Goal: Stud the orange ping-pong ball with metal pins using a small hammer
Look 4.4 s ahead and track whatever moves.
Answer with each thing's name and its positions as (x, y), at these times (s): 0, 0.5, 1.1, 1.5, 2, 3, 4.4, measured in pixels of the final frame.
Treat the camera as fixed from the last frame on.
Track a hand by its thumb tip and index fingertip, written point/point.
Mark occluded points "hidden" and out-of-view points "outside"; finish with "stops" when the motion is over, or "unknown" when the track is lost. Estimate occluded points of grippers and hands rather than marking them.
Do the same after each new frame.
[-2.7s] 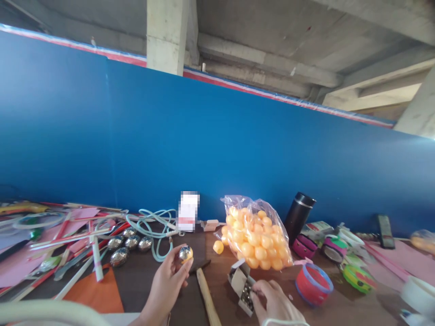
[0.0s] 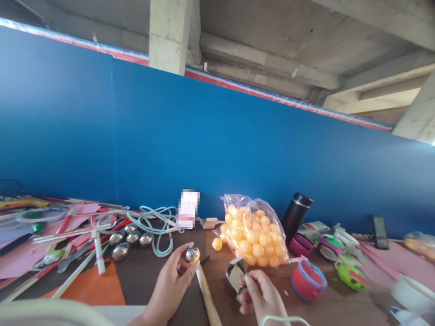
pin-studded orange ping-pong ball: (193, 255) (210, 275) (214, 288) (217, 288) (216, 294) stops
small metal pin: (245, 277) (232, 284) (222, 300) (220, 297) hidden hidden hidden
left hand: (196, 261)/(192, 245) (214, 284)/(211, 262) (219, 303)/(217, 276) (222, 307)/(223, 276) (218, 288)/(222, 284) (218, 289)/(221, 287) (219, 289)/(225, 285)
right hand: (245, 273)/(245, 283) (234, 283)/(234, 288) (224, 298)/(223, 301) (225, 296)/(223, 299) (226, 298)/(226, 302) (226, 299)/(228, 303) (222, 297)/(220, 284)

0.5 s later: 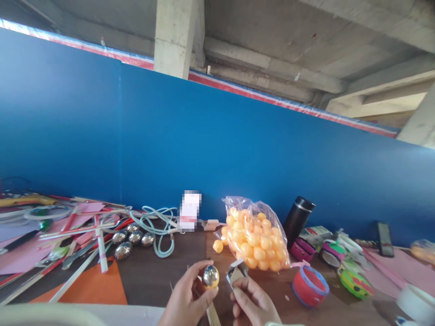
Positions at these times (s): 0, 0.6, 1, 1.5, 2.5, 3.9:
pin-studded orange ping-pong ball: (211, 277) (215, 290) (217, 290) (216, 297) stops
small metal pin: (232, 286) (222, 302) (221, 299) hidden hidden hidden
left hand: (215, 286)/(212, 264) (219, 305)/(218, 278) (222, 309)/(224, 279) (219, 290)/(222, 287) (219, 291)/(222, 289) (220, 291)/(225, 287)
right hand: (234, 286)/(235, 291) (224, 301)/(223, 303) (225, 298)/(223, 302) (226, 300)/(226, 304) (226, 302)/(228, 306) (223, 299)/(220, 287)

